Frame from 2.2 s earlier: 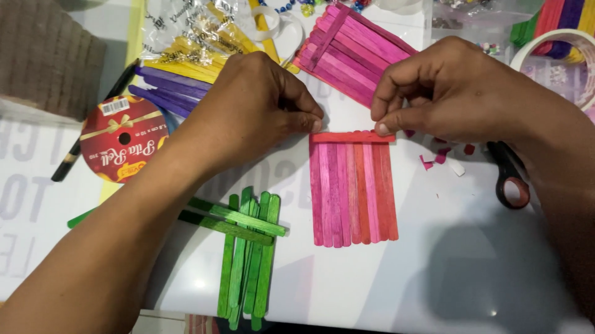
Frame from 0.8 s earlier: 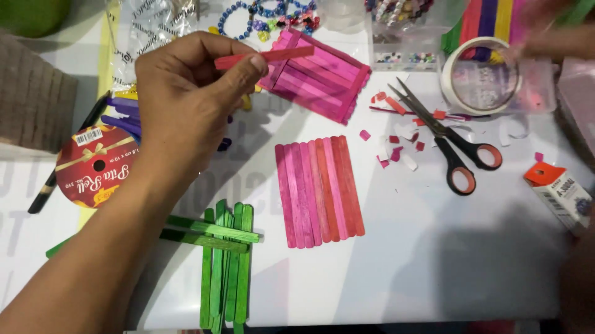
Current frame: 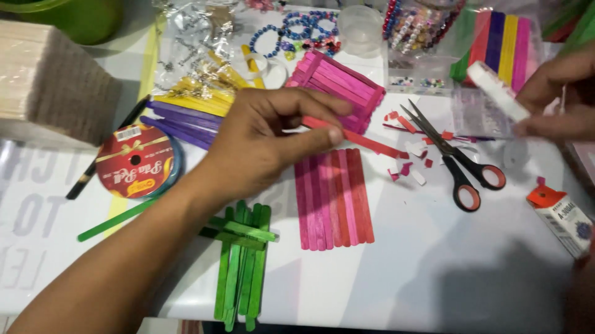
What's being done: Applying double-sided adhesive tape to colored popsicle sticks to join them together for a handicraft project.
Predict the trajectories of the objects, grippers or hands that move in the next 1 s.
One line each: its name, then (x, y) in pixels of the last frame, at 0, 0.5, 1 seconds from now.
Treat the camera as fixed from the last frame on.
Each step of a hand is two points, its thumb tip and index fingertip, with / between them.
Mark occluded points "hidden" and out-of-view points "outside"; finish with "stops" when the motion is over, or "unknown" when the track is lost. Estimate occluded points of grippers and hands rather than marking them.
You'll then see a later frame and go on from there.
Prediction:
red popsicle stick: (355, 138) (367, 144) (364, 150)
white double-sided tape roll: (502, 95) (395, 114) (384, 119)
left hand: (341, 138)/(343, 135) (354, 148)/(357, 136) (355, 154)/(354, 143)
right hand: (516, 137)/(519, 115) (412, 161)/(405, 149) (406, 166)/(401, 149)

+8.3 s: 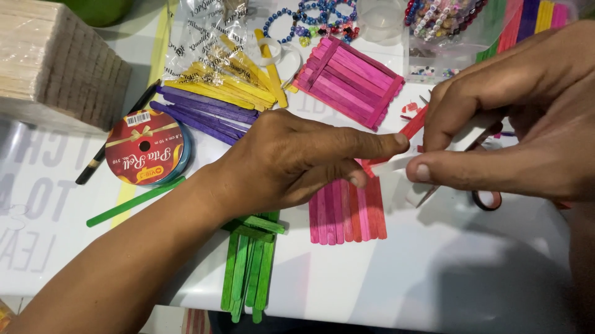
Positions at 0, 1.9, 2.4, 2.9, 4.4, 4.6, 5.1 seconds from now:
red popsicle stick: (398, 139) (309, 88) (326, 97) (330, 100) (317, 107) (313, 95) (341, 117)
white double-sided tape roll: hidden hidden hidden (470, 118) (505, 121) (500, 147) (372, 193)
left hand: (365, 172)/(388, 147) (366, 131)/(358, 135) (368, 133)/(364, 137) (362, 136)/(359, 138) (303, 120)/(291, 25) (308, 107)/(357, 92) (324, 119)/(322, 103)

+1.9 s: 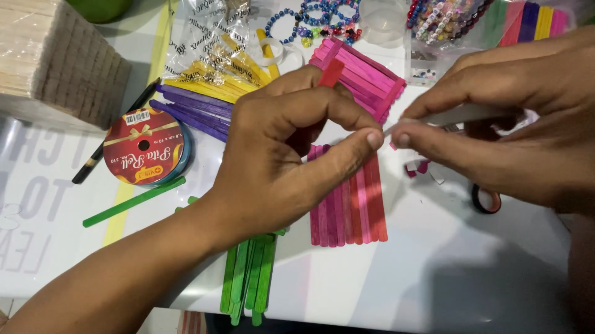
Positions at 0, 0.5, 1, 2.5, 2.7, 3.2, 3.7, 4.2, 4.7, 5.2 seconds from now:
red popsicle stick: (322, 89) (340, 99) (343, 102) (331, 108) (328, 97) (352, 118) (368, 133) (358, 139) (364, 146) (363, 147)
white double-sided tape roll: hidden hidden (473, 121) (510, 125) (506, 151) (382, 196) (378, 196) (382, 193) (379, 196) (380, 190)
left hand: (380, 134)/(371, 137) (382, 136)/(377, 139) (375, 138)/(372, 141) (318, 121)/(307, 25) (324, 109)/(371, 94) (336, 121)/(333, 105) (359, 141)/(363, 99) (356, 144)/(353, 113) (354, 145)/(351, 112) (357, 147)/(356, 125)

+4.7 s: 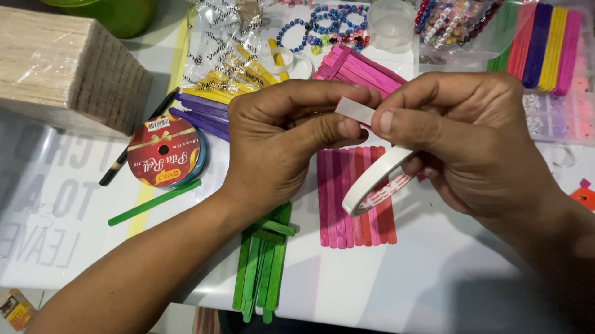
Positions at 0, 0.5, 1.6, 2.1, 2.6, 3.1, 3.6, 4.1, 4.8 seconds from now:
red popsicle stick: (368, 127) (368, 129) (371, 127) (363, 126) (365, 131) (364, 130) (368, 134) (363, 127) (353, 117)
white double-sided tape roll: (384, 176) (385, 170) (395, 146) (390, 166) (389, 170) (386, 168) (393, 174) (390, 179) (400, 178)
left hand: (359, 126)/(356, 95) (362, 128)/(361, 107) (360, 140)/(375, 100) (356, 127)/(361, 108) (359, 131)/(365, 110) (367, 136)/(367, 109) (368, 142)/(372, 117) (367, 130)/(369, 104) (342, 123)/(366, 80)
right hand: (376, 118)/(376, 120) (369, 122)/(379, 129) (365, 109)/(394, 116) (361, 121)/(380, 134) (362, 124)/(381, 139) (362, 125)/(380, 137) (363, 133)/(382, 142) (364, 133)/(385, 147) (393, 117)/(401, 127)

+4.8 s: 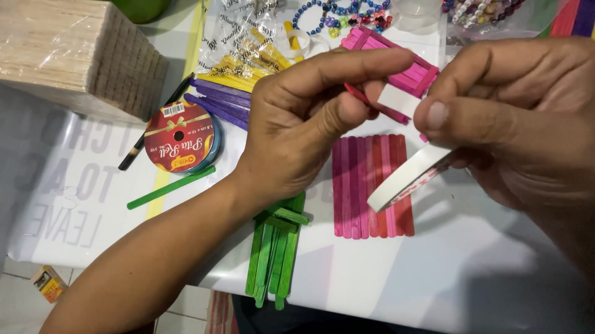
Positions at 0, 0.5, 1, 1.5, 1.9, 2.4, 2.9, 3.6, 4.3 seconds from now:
red popsicle stick: (374, 102) (375, 100) (382, 120) (381, 120) (378, 124) (374, 124) (377, 123) (378, 136) (409, 86)
white double-sided tape roll: (423, 169) (410, 168) (409, 166) (408, 162) (410, 161) (404, 162) (404, 168) (398, 190) (453, 124)
left hand: (362, 107)/(390, 61) (372, 112)/(394, 50) (380, 123)/(390, 86) (389, 132)/(398, 93) (385, 137)/(394, 95) (382, 139)/(387, 102) (383, 133)/(391, 101) (387, 134)/(396, 112) (385, 117)/(380, 86)
right hand: (418, 103)/(426, 113) (399, 113)/(416, 124) (392, 116)/(407, 123) (383, 120)/(408, 131) (376, 118)/(409, 135) (374, 120)/(397, 135) (379, 128)/(394, 135) (373, 136)/(415, 161) (511, 57)/(521, 60)

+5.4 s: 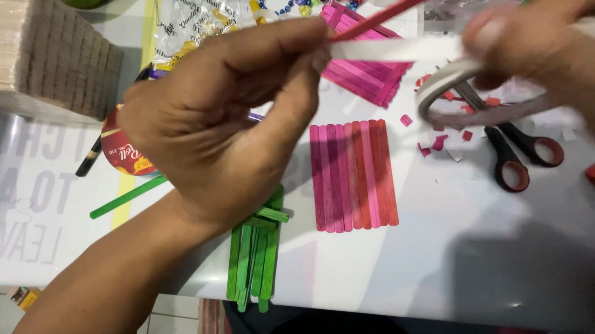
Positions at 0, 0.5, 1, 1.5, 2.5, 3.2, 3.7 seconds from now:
red popsicle stick: (379, 18) (401, 29) (399, 41) (381, 25) (370, 23) (377, 35) (392, 56)
white double-sided tape roll: (493, 88) (526, 77) (520, 64) (501, 36) (482, 37) (487, 44) (529, 48)
left hand: (316, 58)/(302, 32) (320, 56)/(310, 35) (326, 56)/(309, 30) (303, 37)/(283, 9) (295, 32)/(290, 16) (290, 47)/(295, 31) (327, 73)/(323, 49)
right hand: (476, 36)/(472, 33) (468, 52)/(469, 63) (453, 63)/(456, 75) (454, 27)/(438, 36) (448, 19)/(450, 48) (457, 15)/(481, 62) (459, 36)/(462, 52)

